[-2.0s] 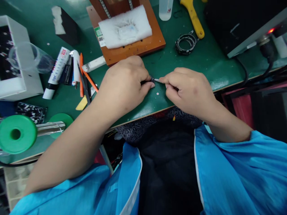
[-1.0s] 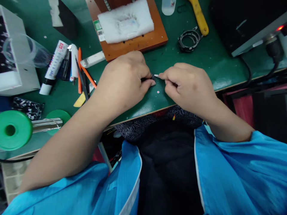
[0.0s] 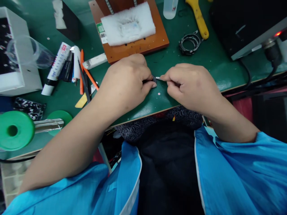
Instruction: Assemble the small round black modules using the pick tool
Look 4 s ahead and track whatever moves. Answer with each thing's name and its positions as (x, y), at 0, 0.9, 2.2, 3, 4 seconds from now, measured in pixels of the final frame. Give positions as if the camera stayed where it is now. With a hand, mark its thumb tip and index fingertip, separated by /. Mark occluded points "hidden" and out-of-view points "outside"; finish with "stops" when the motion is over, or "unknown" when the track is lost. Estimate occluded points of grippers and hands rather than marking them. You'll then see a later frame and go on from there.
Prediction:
small round black module: (152, 79) (153, 79) (156, 78) (156, 73) (157, 73)
metal pick tool with taped handle: (161, 79) (160, 78) (162, 60) (166, 60) (171, 55)
left hand: (155, 84)/(153, 88) (154, 84)/(151, 90) (157, 85)/(153, 78) (151, 77)/(155, 75) (159, 76)/(156, 74)
right hand: (169, 81)/(160, 87) (170, 79)/(160, 84) (169, 76)/(158, 78) (168, 76)/(166, 82) (169, 74)/(166, 76)

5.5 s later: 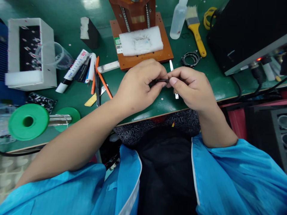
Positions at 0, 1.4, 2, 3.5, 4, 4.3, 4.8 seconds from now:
metal pick tool with taped handle: (174, 78) (174, 80) (174, 80) (176, 68) (173, 70) (173, 72) (176, 71)
left hand: (160, 83)/(165, 86) (163, 83)/(163, 88) (164, 83)/(163, 90) (160, 83)/(161, 85) (159, 86)/(160, 89) (160, 88)/(160, 90) (162, 89)/(163, 90)
right hand: (167, 79)/(165, 84) (171, 81)/(168, 88) (172, 81)/(166, 88) (170, 80)/(167, 85) (165, 83)/(163, 88) (169, 86)/(165, 90) (170, 85)/(170, 90)

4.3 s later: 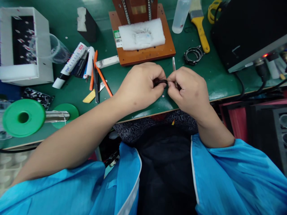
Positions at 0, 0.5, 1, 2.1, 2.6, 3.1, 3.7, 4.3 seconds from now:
small round black module: (161, 82) (164, 82) (166, 81) (166, 80) (165, 79) (167, 81) (163, 76) (156, 82)
metal pick tool with taped handle: (174, 69) (178, 67) (183, 66) (190, 63) (182, 63) (182, 62) (189, 61) (185, 72)
left hand: (161, 85)/(161, 87) (163, 86)/(164, 86) (168, 85)/(166, 85) (173, 80)/(163, 79) (168, 82)/(164, 83) (172, 84)/(164, 81) (178, 77)/(160, 74) (158, 84)/(159, 78)
right hand: (170, 83)/(167, 87) (172, 82)/(171, 87) (174, 82)/(173, 87) (176, 76)/(175, 82) (171, 75)/(167, 80) (170, 75)/(171, 81) (177, 69)/(175, 77) (164, 93)/(172, 61)

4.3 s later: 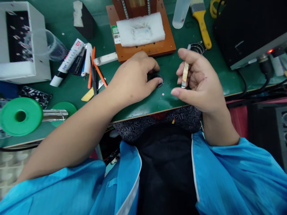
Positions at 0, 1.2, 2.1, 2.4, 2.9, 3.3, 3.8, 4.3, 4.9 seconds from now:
metal pick tool with taped handle: (186, 69) (180, 88) stops
left hand: (158, 81)/(159, 75) (157, 91)/(156, 81) (157, 90)/(156, 81) (157, 90)/(156, 83) (157, 91)/(156, 82) (158, 90)/(156, 83) (158, 89)/(157, 83) stops
right hand: (164, 91)/(172, 58) (171, 88)/(165, 91) (173, 90)/(170, 94) (173, 90)/(170, 95) (173, 90)/(170, 95) stops

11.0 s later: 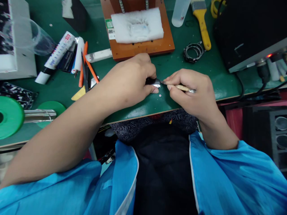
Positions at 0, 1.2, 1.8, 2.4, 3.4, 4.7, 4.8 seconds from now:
small round black module: (154, 82) (155, 72) (154, 44) (153, 37) (142, 34) (146, 42) (147, 40)
metal pick tool with taped handle: (178, 87) (194, 67) (203, 62) (200, 14) (173, 17) (181, 2) (178, 7)
left hand: (155, 89)/(155, 83) (155, 77)/(157, 69) (157, 53)/(155, 46) (156, 44)/(145, 40) (155, 23)/(145, 31) (151, 38)/(151, 37) (156, 34)/(151, 35)
right hand: (167, 86)/(167, 92) (181, 70)/(170, 55) (192, 53)/(185, 48) outside (142, 25)/(153, 31) (154, 10)/(166, 20) (153, 20)/(159, 24)

